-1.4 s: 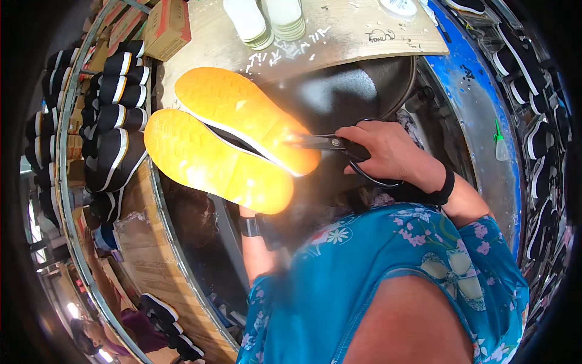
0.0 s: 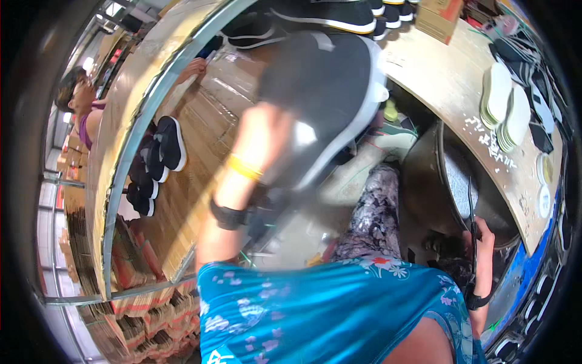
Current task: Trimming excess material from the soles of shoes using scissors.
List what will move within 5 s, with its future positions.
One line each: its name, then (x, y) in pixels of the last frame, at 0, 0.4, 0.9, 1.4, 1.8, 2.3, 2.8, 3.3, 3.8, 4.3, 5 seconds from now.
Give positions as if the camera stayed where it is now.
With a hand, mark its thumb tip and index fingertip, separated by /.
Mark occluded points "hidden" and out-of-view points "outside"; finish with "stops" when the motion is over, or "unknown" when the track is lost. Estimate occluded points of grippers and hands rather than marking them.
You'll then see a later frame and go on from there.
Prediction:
black-handled scissors: (473, 223) (457, 215) hidden hidden hidden (491, 213) (493, 224) (495, 255) (484, 242) (476, 248) (463, 237)
pair of black shoes with black soles: hidden hidden hidden (553, 274) (555, 259) (487, 207) (487, 202) (465, 192) (449, 209) (452, 198) (453, 172)
left hand: (287, 116)/(278, 124) (204, 97)/(203, 92) (449, 194)/(450, 191) (453, 186)/(447, 184) (487, 202)/(485, 198) (470, 187)/(469, 173) (481, 184)/(468, 171) (445, 184)/(444, 180) (423, 196)/(434, 190) (430, 184)/(437, 177) (444, 179)/(445, 185)
right hand: (465, 235)/(472, 219) (452, 227)/(459, 211) unknown

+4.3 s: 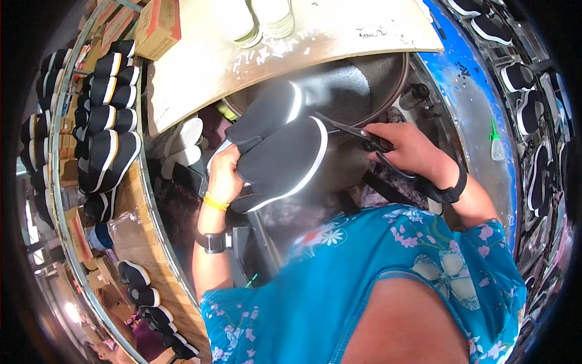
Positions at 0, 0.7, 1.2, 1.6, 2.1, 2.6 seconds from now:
black-handled scissors: (362, 136) (335, 147) (324, 159) (356, 144) (396, 119) (397, 118)
pair of black shoes with black soles: (276, 146) (238, 142) (240, 127) (261, 123) (284, 105) (259, 130)
left hand: (253, 160)/(255, 146) (251, 147)/(263, 144) (254, 147)/(265, 144) (265, 121)/(265, 125) (310, 142)/(291, 115) (288, 169)/(266, 160)
right hand: (373, 163)/(366, 130) (349, 172)/(341, 140) (346, 179)/(332, 145) (363, 164)/(356, 134) (394, 136)/(391, 110) (392, 131)/(392, 106)

